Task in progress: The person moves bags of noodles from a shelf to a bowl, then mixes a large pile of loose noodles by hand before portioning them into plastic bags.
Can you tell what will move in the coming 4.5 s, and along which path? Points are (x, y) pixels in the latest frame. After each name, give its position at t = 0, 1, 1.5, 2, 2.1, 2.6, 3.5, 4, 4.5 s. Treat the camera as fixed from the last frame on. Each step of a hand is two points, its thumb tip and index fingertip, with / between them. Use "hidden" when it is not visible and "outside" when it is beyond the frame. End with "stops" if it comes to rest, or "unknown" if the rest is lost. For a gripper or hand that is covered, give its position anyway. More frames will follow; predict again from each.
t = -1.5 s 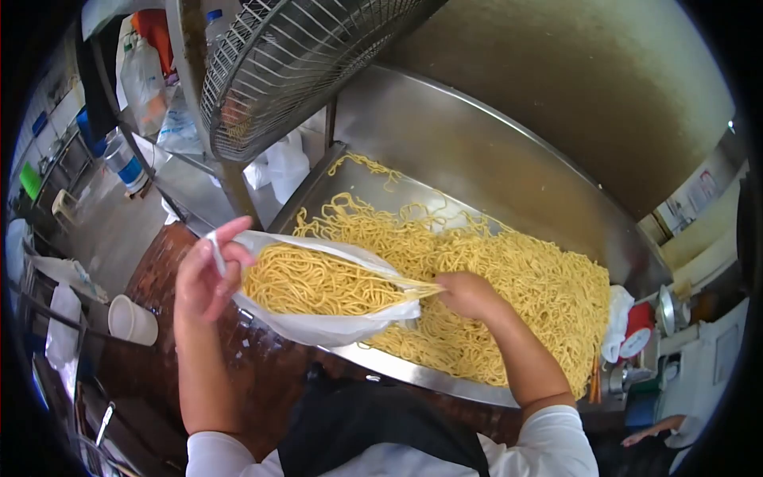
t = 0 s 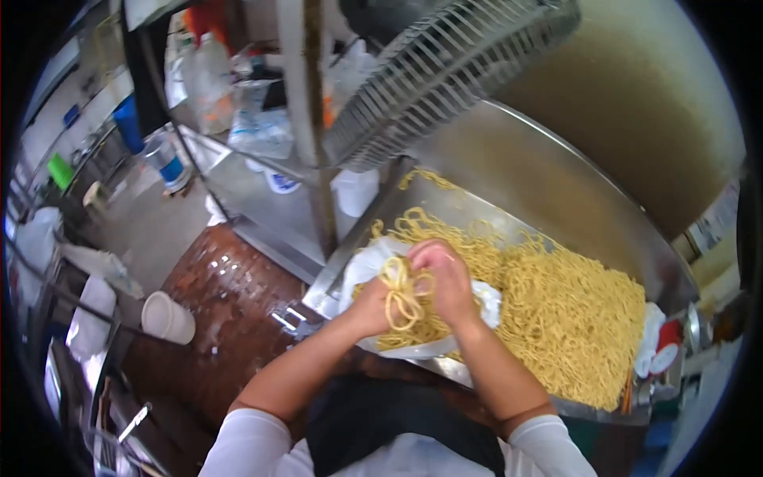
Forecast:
white plastic bag of noodles: (411, 308) (409, 302) (389, 312) (381, 317) (384, 316) (393, 310) (424, 304) (407, 308) (408, 305)
large pile of loose yellow noodles: (542, 310) (542, 310) (534, 308) (524, 289) (531, 285) (538, 281) (559, 293) (541, 292) (542, 286)
left hand: (421, 295)/(423, 281) (363, 314)/(352, 309) (362, 308)/(347, 304) (366, 312)/(352, 308) (369, 310)/(354, 307) (368, 302)/(351, 287) (440, 278)/(431, 266) (410, 277)/(401, 267) (407, 289)/(401, 281)
right hand: (424, 253)/(414, 267) (501, 242)/(507, 264) (535, 323)/(540, 309) (485, 247)/(486, 246) (499, 259)/(498, 254) (535, 253)/(535, 244) (546, 273)/(550, 259) (550, 320)/(551, 314) (576, 282)/(576, 279)

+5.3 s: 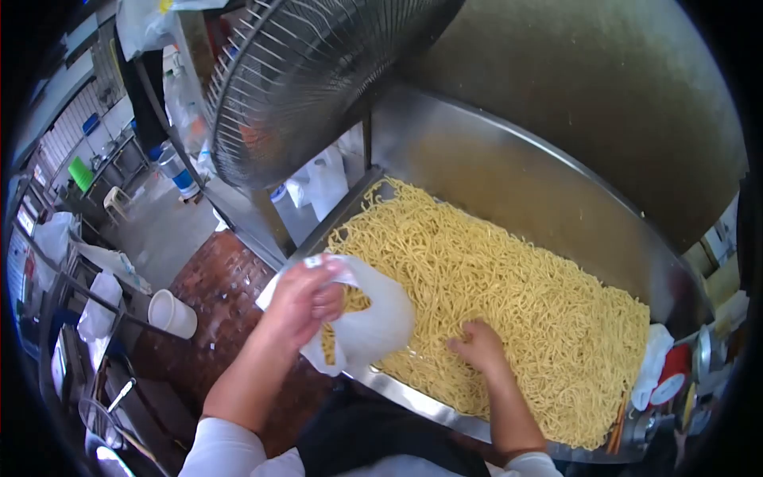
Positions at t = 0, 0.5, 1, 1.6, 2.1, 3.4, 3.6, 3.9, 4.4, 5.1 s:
white plastic bag of noodles: (355, 312) (421, 335) (588, 338) (594, 376) (591, 370) stops
large pile of loose yellow noodles: (495, 310) (555, 344) (555, 344) (479, 307) (454, 296) (448, 291) (449, 286) (455, 291) (464, 298) (455, 300)
left hand: (335, 263)/(335, 273) (529, 249)/(525, 264) (691, 346)/(684, 344) (451, 279)/(436, 266) (419, 299)/(410, 275) (399, 359)/(398, 330) (376, 322)/(368, 298) (375, 343)/(375, 319) (419, 251)/(417, 232) (436, 301)/(435, 282)
right hand: (450, 344)/(465, 327) (485, 333)/(457, 325) (623, 358)/(609, 340) (639, 348)/(641, 342) (471, 272)/(473, 267) (460, 324)/(465, 311) (445, 312)/(452, 299) (454, 333)/(457, 319) (516, 269)/(521, 258) (482, 269)/(487, 260)

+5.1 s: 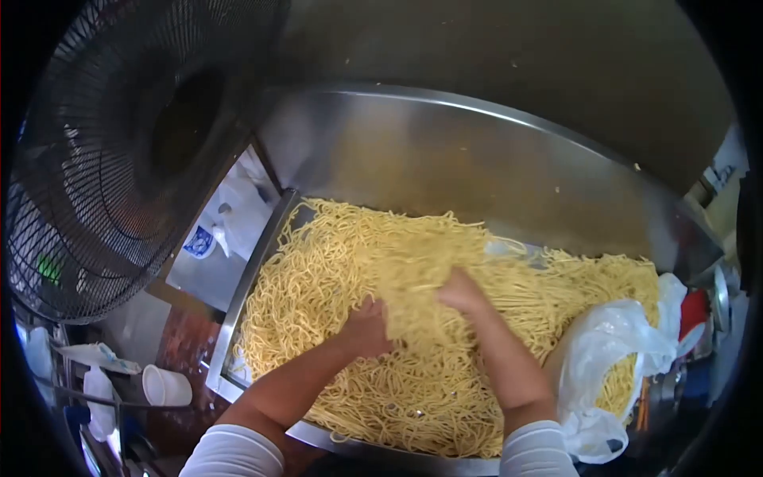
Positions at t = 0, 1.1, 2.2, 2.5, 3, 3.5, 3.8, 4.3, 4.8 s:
large pile of loose yellow noodles: (417, 328) (405, 326) (385, 328) stops
left hand: (392, 339)/(386, 313) (362, 405)/(351, 373) (290, 429)/(284, 404) (272, 447)/(263, 422) (190, 446)/(186, 428) (121, 412)/(121, 401) (103, 379)/(103, 371) (55, 356)/(56, 353) (58, 347)/(58, 345)
right hand: (439, 288)/(445, 272) (419, 379)/(437, 350) (579, 400)/(607, 374) (468, 396)/(480, 363) (259, 441)/(256, 416) (149, 408)/(152, 392) (117, 361)/(121, 351) (42, 346)/(41, 345) (40, 353)/(40, 353)

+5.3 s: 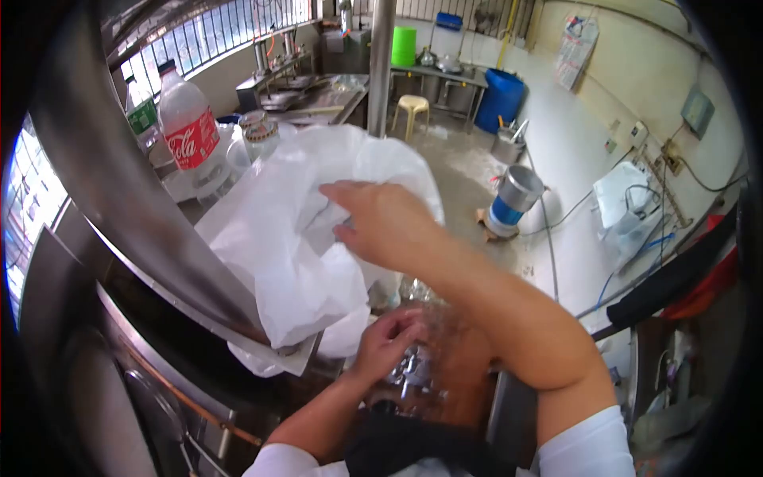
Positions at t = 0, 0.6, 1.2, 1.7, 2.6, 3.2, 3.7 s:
clear plastic bag: hidden hidden hidden hidden (265, 414) (506, 388) (558, 417)
left hand: (414, 329)/(416, 313) (363, 400)/(359, 395) (294, 324)/(297, 327) (301, 313)/(306, 313) (209, 392)/(226, 380) (499, 409)/(507, 384) (545, 408)/(547, 395)
right hand: (348, 225)/(346, 211) (456, 339)/(455, 332) (456, 364)/(456, 356) (472, 380)/(472, 373) (443, 383)/(439, 374) (516, 410)/(512, 399) (604, 429)/(599, 425)

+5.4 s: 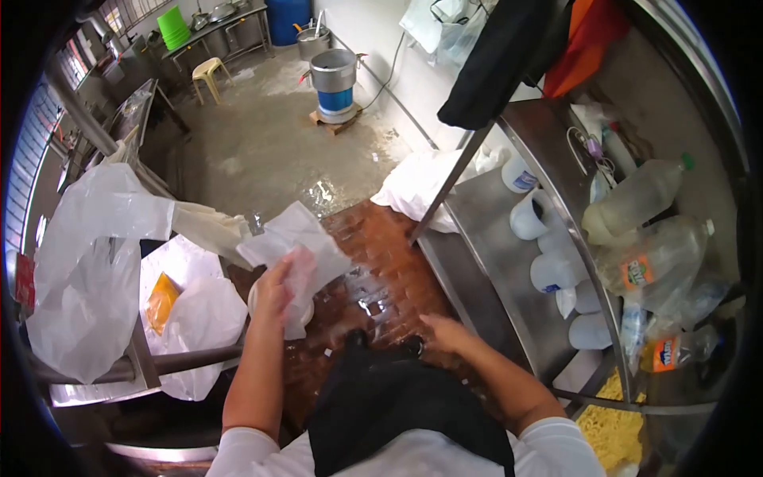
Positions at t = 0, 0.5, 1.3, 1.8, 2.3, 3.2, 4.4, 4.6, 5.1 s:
clear plastic bag: (296, 260) (410, 319) (440, 315) (427, 315) (413, 341) (511, 376) (543, 474) outside outside
left hand: (285, 254)/(300, 251) (391, 271)/(440, 286) (400, 254)/(410, 259) (427, 330)/(432, 317) (366, 312)/(368, 306) (487, 371)/(490, 361) (550, 455)/(542, 458) (571, 448)/(572, 452) (582, 467)/(578, 468)
right hand: (423, 341)/(421, 312) (403, 283)/(426, 249) (499, 328)/(492, 325) (454, 329)/(455, 313) (479, 350)/(483, 337) (549, 371)/(550, 359) (572, 460)/(567, 457) (599, 476)/(598, 469) (631, 462)/(630, 459)

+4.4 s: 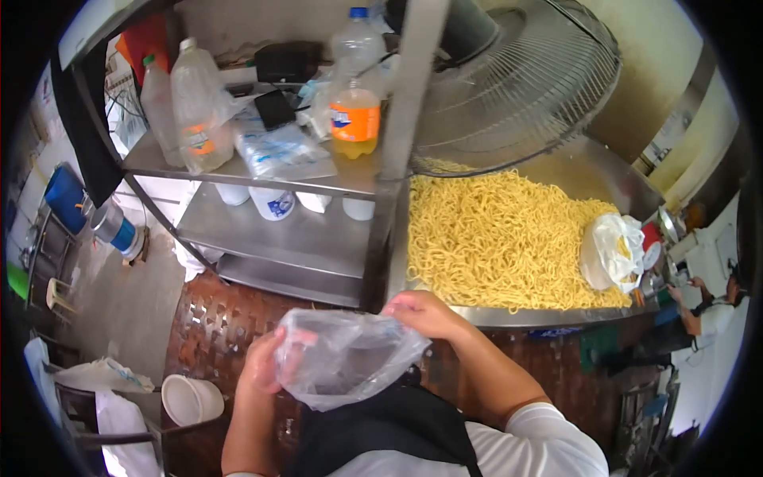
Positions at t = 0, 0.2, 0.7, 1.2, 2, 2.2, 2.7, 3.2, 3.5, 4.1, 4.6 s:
clear plastic bag: (348, 355) (452, 329) (538, 284) (568, 263) (552, 275) (529, 273) (518, 293) (537, 261) (503, 280) (521, 269) (527, 267)
large pile of loose yellow noodles: (501, 242) (501, 242) (501, 242) (528, 225) (580, 207) stops
handful of yellow noodles: hidden hidden hidden hidden (534, 132) (535, 157) (506, 269) (507, 262) (509, 274) (522, 264) (515, 268)
left hand: (281, 332)/(305, 341) (377, 300)/(399, 301) (496, 290)/(500, 295) (547, 270)/(541, 273) (508, 247)/(520, 250) (483, 236)/(494, 237) (485, 260)/(486, 265) (515, 188)/(514, 195) (469, 260)/(463, 264) (482, 232)/(484, 237) (488, 237)/(491, 239)
right hand: (391, 310)/(385, 311) (492, 283)/(482, 278) (561, 220)/(558, 219) (465, 289)/(445, 256) (537, 114)/(533, 112) (533, 150)/(528, 143) (516, 252)/(497, 244) (495, 283)/(483, 278) (518, 256)/(511, 254) (527, 216)/(527, 216) (534, 202)/(531, 201)

